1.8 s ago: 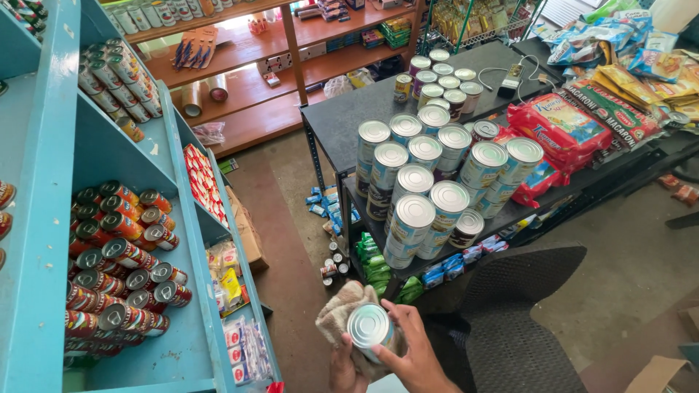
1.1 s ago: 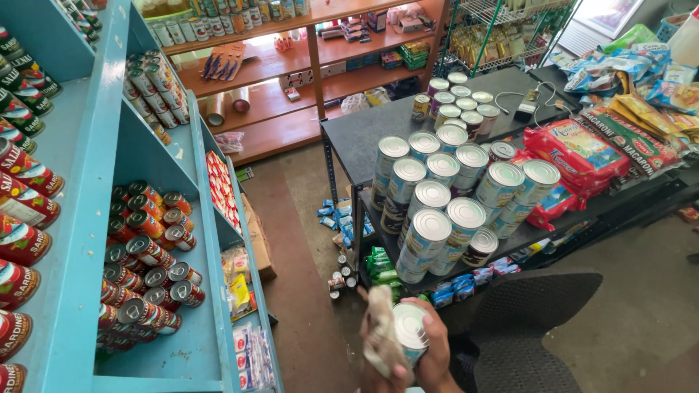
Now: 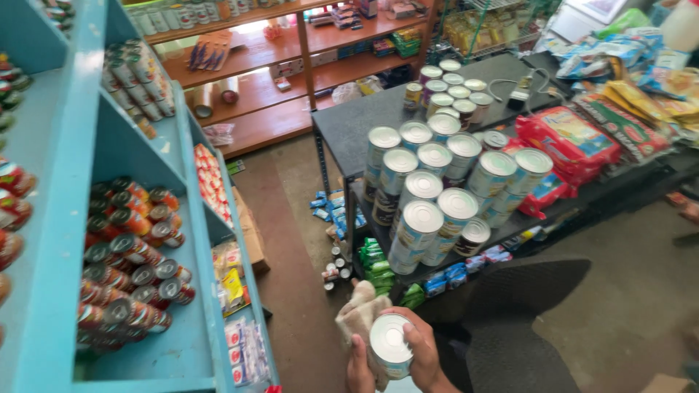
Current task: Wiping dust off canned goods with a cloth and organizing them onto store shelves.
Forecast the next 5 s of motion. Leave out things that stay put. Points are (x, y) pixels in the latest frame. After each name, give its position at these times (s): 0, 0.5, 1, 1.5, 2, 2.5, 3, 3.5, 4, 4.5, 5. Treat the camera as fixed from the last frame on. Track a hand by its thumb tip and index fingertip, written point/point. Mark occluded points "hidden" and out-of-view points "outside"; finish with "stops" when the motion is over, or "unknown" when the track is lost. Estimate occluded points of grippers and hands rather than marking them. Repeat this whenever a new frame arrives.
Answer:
light blue Doreen milk can: (391, 344) (386, 352) (381, 354) (367, 353) (390, 331) (406, 332) (395, 331) (386, 339) (376, 347) stops
beige cloth: (359, 313) (361, 314) (369, 311) (353, 319) (356, 331) (385, 338) (370, 327) (364, 332) (356, 331) stops
left hand: (353, 341)/(361, 328) (349, 338)/(361, 329) (345, 322)/(374, 315) (344, 331)/(364, 315) (369, 348)/(358, 324) (398, 374)/(382, 326) (362, 338)/(366, 307) (354, 331)/(362, 305) (337, 331)/(354, 308) (335, 334)/(357, 310) (338, 320)/(361, 310)
right hand: (405, 330)/(382, 315) (398, 335)/(375, 324) (392, 343)/(369, 329) (374, 342)/(361, 326) (410, 313)/(395, 293) (419, 315)/(393, 305) (404, 313)/(383, 306) (395, 316)/(374, 313) (382, 327)/(364, 323) (381, 331)/(364, 330) (383, 326)/(361, 324)

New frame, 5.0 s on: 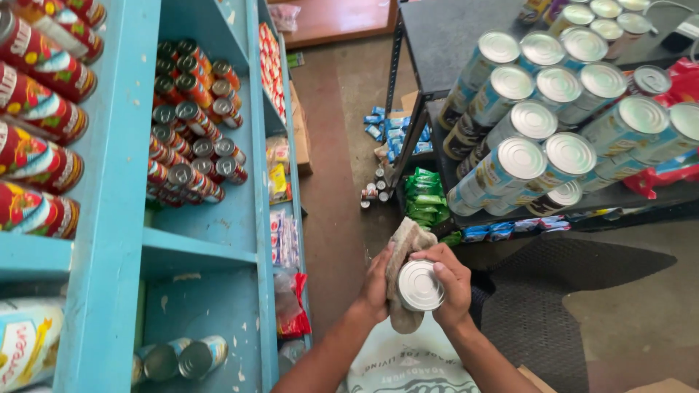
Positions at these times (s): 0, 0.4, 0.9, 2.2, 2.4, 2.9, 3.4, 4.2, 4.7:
light blue Doreen milk can: (421, 286) (450, 277) (429, 310) (429, 316) (435, 313) (439, 325) (445, 350) (436, 341) (443, 320)
beige cloth: (405, 262) (387, 261) (343, 231) (383, 236) (406, 254) (389, 250) (443, 321) (425, 310) (423, 304)
left hand: (389, 248)/(414, 245) (349, 237)/(390, 235) (346, 237)/(344, 233) (397, 248)/(376, 232) (415, 271)/(403, 257) (395, 258)/(391, 245) (442, 340)/(445, 319) (424, 324)/(425, 310) (426, 308)/(419, 300)
right hand: (438, 267)/(414, 258) (476, 256)/(444, 246) (431, 271)/(406, 269) (426, 268)/(405, 267) (436, 265)/(419, 277) (444, 276)/(413, 277) (457, 284)/(424, 294) (442, 299)/(420, 300) (470, 295)/(423, 292)

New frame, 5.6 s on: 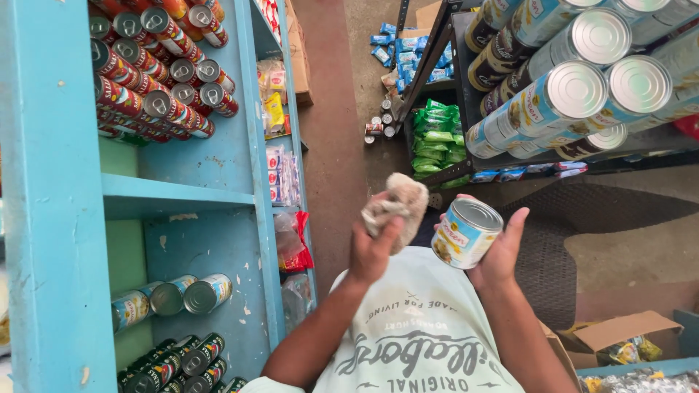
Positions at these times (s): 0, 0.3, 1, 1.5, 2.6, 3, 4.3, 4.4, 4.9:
light blue Doreen milk can: (466, 233) (464, 222) (461, 250) (457, 235) (484, 267) (493, 273) (507, 281) (526, 275) (551, 282)
beige cloth: (396, 207) (469, 261) (447, 220) (426, 212) (480, 261) (497, 297) (537, 251) (538, 277) (557, 289)
left hand: (403, 220)/(399, 201) (464, 271)/(469, 258) (448, 236)/(446, 220) (450, 230)/(436, 209) (481, 276)/(481, 258) (491, 309)/(497, 292) (538, 270)/(539, 257) (539, 288)/(538, 275) (558, 306)/(561, 290)
right hand: (528, 214)/(459, 198) (499, 207)/(456, 211) (494, 214)/(452, 209) (502, 218)/(470, 203) (523, 259)/(487, 245) (529, 273)/(500, 264) (542, 263)/(510, 253) (561, 263)/(526, 253) (587, 273)/(555, 266)

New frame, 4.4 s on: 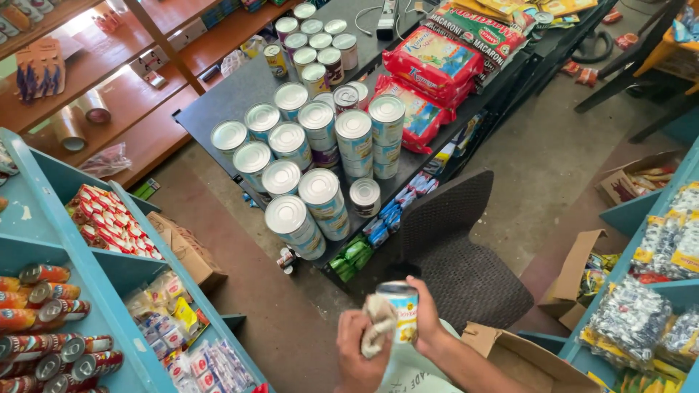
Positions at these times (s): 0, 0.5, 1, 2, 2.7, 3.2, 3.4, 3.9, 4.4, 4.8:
light blue Doreen milk can: (399, 311) (418, 301) (398, 334) (382, 351) (399, 348) (392, 359) (400, 352) (398, 356) (392, 350) (372, 354)
beige cloth: (378, 324) (393, 324) (367, 318) (359, 319) (373, 316) (365, 333) (367, 369) (366, 360) (361, 367) (339, 329)
left hand: (387, 331)/(374, 324) (404, 336)/(396, 322) (377, 332)/(371, 319) (362, 337)/(360, 319) (380, 332)/(378, 316) (369, 352)/(365, 333) (375, 382)/(369, 364) (372, 375)/(367, 358) (367, 378)/(361, 364) (345, 345)/(340, 329)
right hand: (411, 282)/(387, 293) (433, 273)/(412, 286) (411, 300)/(387, 312) (404, 321)/(381, 327) (418, 315)/(394, 324) (409, 325)/(385, 329) (418, 324)/(390, 325) (418, 328)/(396, 336) (411, 323)/(379, 323) (397, 326)/(369, 325)

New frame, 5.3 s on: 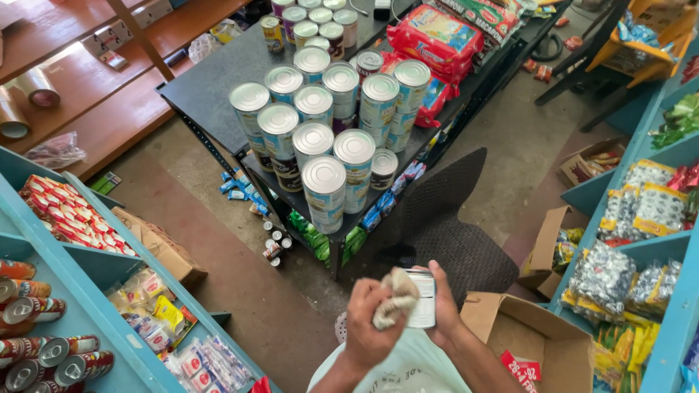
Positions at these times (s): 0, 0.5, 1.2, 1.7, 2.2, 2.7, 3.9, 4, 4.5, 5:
light blue Doreen milk can: (419, 299) (407, 297) (418, 313) (419, 318) (420, 315) (421, 302) (412, 284) (412, 285) (397, 290) (416, 275)
beige cloth: (396, 297) (364, 275) (394, 278) (399, 290) (400, 306) (404, 316) (379, 305) (378, 303) (347, 287) (378, 304)
left hand: (404, 309)/(397, 297) (370, 276)/(370, 262) (404, 295)/(399, 284) (411, 301)/(400, 292) (406, 318)/(399, 304) (412, 325)/(405, 316) (379, 298)/(389, 287) (377, 297)/(387, 287) (355, 294)/(355, 279) (390, 318)/(383, 296)
right hand: (435, 266)/(406, 269) (430, 273)/(395, 281) (433, 279)/(402, 283) (429, 282)/(400, 292) (425, 280)/(397, 291) (434, 278)/(403, 287) (419, 295)/(423, 253) (418, 298)/(423, 253) (401, 319)/(409, 263) (429, 295)/(422, 248)

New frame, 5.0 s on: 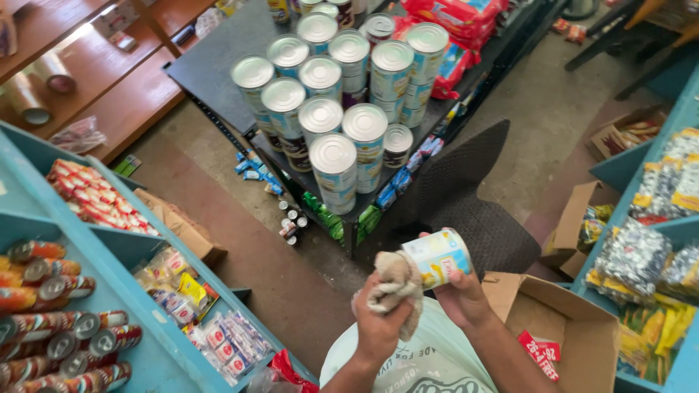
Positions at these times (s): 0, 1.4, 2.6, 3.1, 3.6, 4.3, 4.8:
light blue Doreen milk can: (437, 259) (437, 274) (437, 261) (433, 269) (428, 302) (417, 277) (430, 267)
beige cloth: (396, 288) (381, 279) (392, 301) (355, 276) (416, 285) (436, 293) (415, 296)
left hand: (408, 303)/(402, 280) (395, 294)/(388, 274) (408, 315)/(396, 284) (369, 286)/(361, 272) (408, 299)/(410, 284) (433, 303)/(431, 290) (424, 309)/(410, 280)
right hand: (450, 280)/(444, 231) (451, 300)/(440, 239) (452, 289)/(443, 225) (433, 305)/(435, 236) (406, 320)/(407, 267) (412, 314)/(415, 268) (427, 299)/(420, 245)

